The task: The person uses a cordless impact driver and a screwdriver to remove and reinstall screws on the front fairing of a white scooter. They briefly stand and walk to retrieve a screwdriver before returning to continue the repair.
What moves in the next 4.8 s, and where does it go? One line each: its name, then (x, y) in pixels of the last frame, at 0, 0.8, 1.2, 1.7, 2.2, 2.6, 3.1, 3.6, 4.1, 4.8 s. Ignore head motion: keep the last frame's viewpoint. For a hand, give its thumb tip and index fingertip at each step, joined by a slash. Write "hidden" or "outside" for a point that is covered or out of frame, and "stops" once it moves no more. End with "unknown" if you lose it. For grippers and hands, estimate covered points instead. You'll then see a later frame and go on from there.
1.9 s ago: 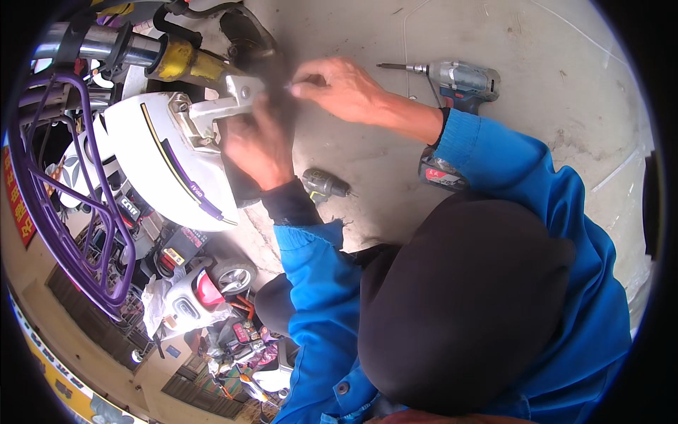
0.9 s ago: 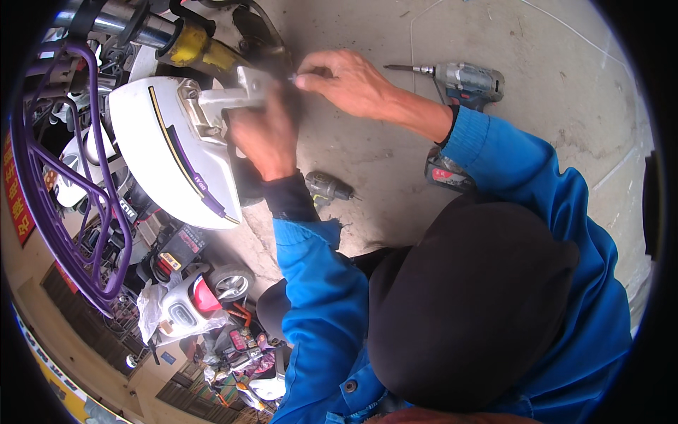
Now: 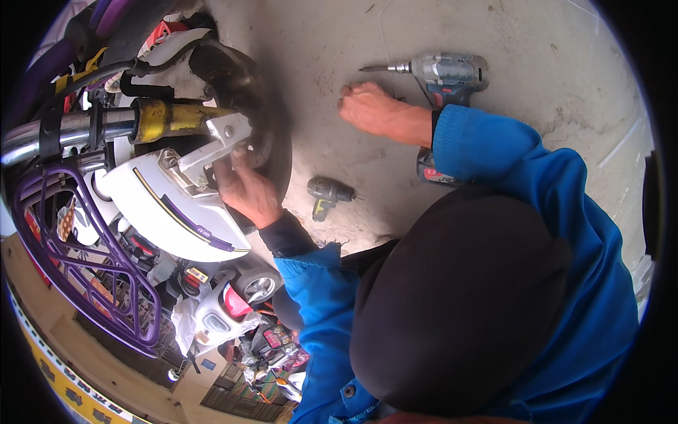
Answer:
grey-blue cordless impact driver: (447, 85) (452, 94) (450, 92) (450, 90) (450, 91) (451, 90) (453, 89) (441, 84) (434, 79) (417, 99)
small silver bolt: (306, 103) (354, 101) (354, 101) (354, 101) (354, 101) (354, 101) (354, 101) (354, 101) (329, 104) (289, 110)
left hand: (237, 146)/(227, 136) (244, 131)/(226, 130) (235, 140)/(229, 138) (240, 134)/(237, 134) (246, 129)/(240, 135) (238, 135)/(237, 134) (236, 135)/(232, 135) (241, 134)/(237, 137) (352, 101)/(341, 106) (292, 114)/(282, 106)
right hand: (353, 114)/(353, 111) (459, 120)/(472, 97) (459, 113)/(469, 96) (453, 107)/(464, 97) (449, 94)/(449, 96) (448, 96)/(448, 98) (442, 96)/(444, 100) (428, 91)/(430, 95) (422, 110)/(434, 99) (293, 115)/(296, 102)

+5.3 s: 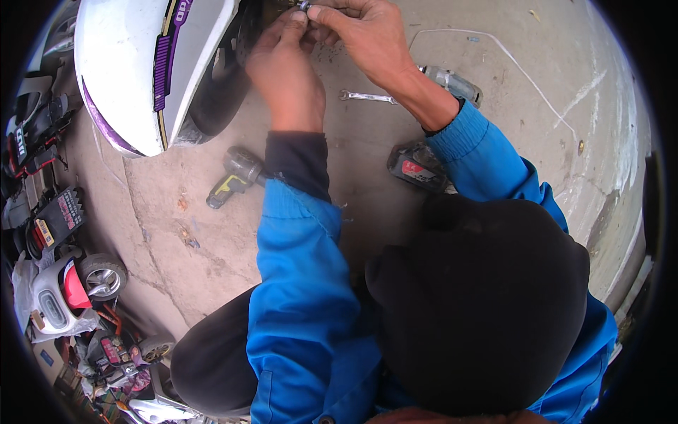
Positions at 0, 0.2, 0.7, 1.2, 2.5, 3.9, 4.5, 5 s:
right hand: (314, 10)/(310, 14) (314, 8)/(308, 13) (314, 6)/(311, 14) (313, 5)/(308, 20) (318, 2)/(324, 5) (315, 2)/(314, 9) stops

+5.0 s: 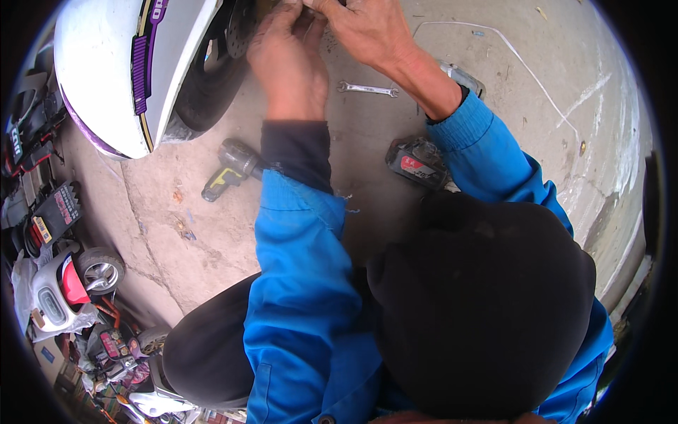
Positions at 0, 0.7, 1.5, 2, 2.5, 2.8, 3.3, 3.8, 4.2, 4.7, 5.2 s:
grey-blue cordless impact driver: (464, 82) (464, 82) (451, 94) (468, 73) (455, 67) (449, 65) (441, 67) (443, 67) (442, 69) (437, 71) (436, 72)
left hand: (286, 4)/outside (286, 6)/outside (276, 14)/(285, 5) stops
right hand: outside outside/(311, 8) (439, 98)/(432, 103) (438, 93)/(415, 87) (427, 86)/(404, 78) (420, 89)/(399, 80) (390, 92)/(388, 91) (388, 94)/(390, 93) (385, 94)/(386, 91) stops

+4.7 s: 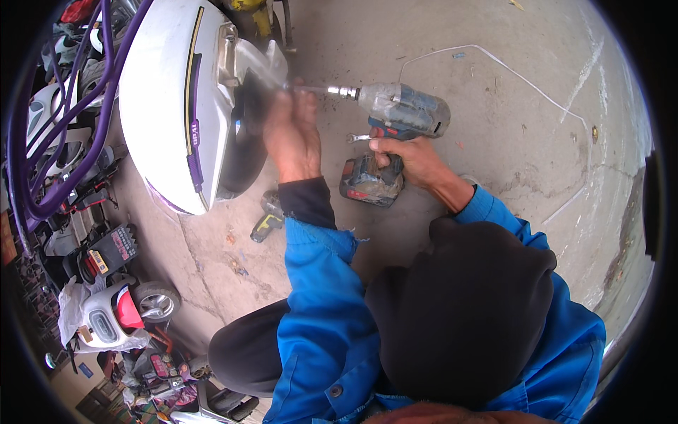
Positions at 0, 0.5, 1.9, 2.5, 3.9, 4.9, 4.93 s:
grey-blue cordless impact driver: (400, 120) (400, 120) (402, 116) (413, 139) (427, 135) stops
left hand: (277, 95)/(284, 84) (277, 95)/(285, 83) (279, 93)/(287, 82) (285, 79)/(269, 83) (260, 73)/(231, 67) (255, 66)/(220, 61) (255, 65)/(220, 60)
right hand: (375, 145)/(377, 141) (374, 145)/(376, 139) (376, 141)/(374, 133) (391, 154)/(390, 146) (414, 161)/(419, 160) (418, 169)/(435, 168) (418, 169)/(435, 167)

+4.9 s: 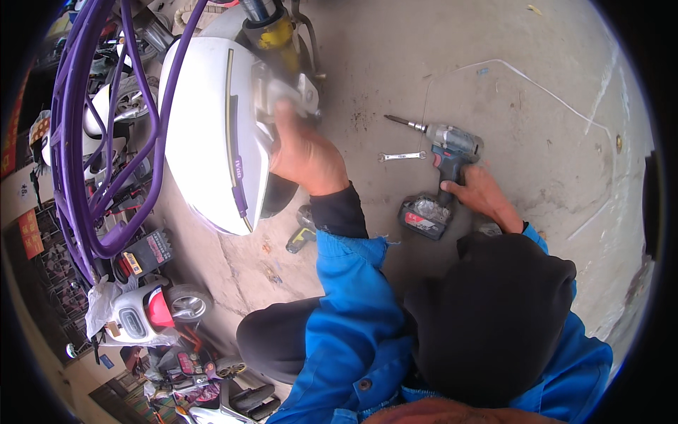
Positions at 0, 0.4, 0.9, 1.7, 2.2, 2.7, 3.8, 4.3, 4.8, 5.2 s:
grey-blue cordless impact driver: (451, 154) (453, 152) (451, 155) (450, 154) (451, 150) (451, 148) (432, 205) stops
grey and green cordless drill: (302, 230) (302, 230) (302, 230) (302, 230) (302, 230) (302, 230) (319, 220) (359, 199) (456, 140) (409, 116)
left hand: (287, 101)/(253, 94) (288, 97)/(256, 91) (292, 105)/(255, 99) (275, 111)/(248, 99) (271, 109)/(250, 101) (293, 140)/(288, 134) (323, 241)/(307, 221) (364, 229)/(338, 208) (293, 123)/(278, 109) (271, 117)/(259, 101)
right hand: (446, 187)/(463, 184) (447, 184)/(469, 185) (450, 186)/(469, 186) (447, 185)/(464, 185) (449, 179)/(461, 177) (445, 173)/(450, 166) (382, 254)/(386, 244) (365, 243)/(357, 223) (431, 175)/(420, 137) (394, 169)/(379, 124)

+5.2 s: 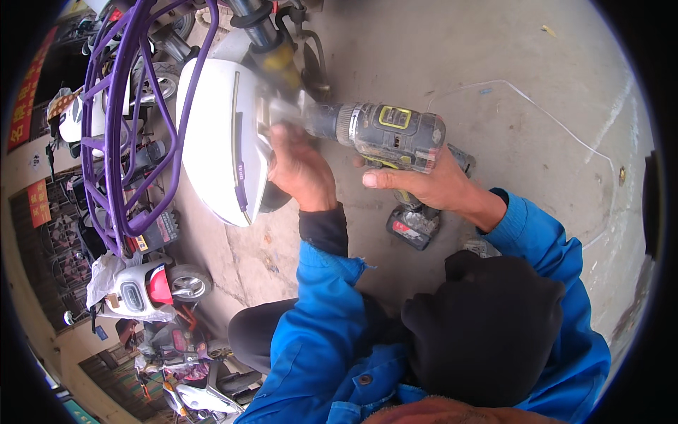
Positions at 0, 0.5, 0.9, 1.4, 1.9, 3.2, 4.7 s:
grey and green cordless drill: (390, 138) (365, 131) (411, 123) (404, 131) (391, 134) (368, 113) (365, 136)
left hand: (272, 128)/(264, 111) (270, 131)/(272, 113) (269, 122)/(269, 109) (272, 136)/(268, 121) (271, 134)/(273, 127) (270, 127)/(264, 109) (278, 131)/(268, 118)
right hand: (370, 184)/(364, 142) (356, 169)/(349, 134) (386, 160)/(378, 126) (390, 168)/(382, 125) (381, 172)/(373, 124) (353, 150)/(343, 120) (357, 166)/(354, 142)

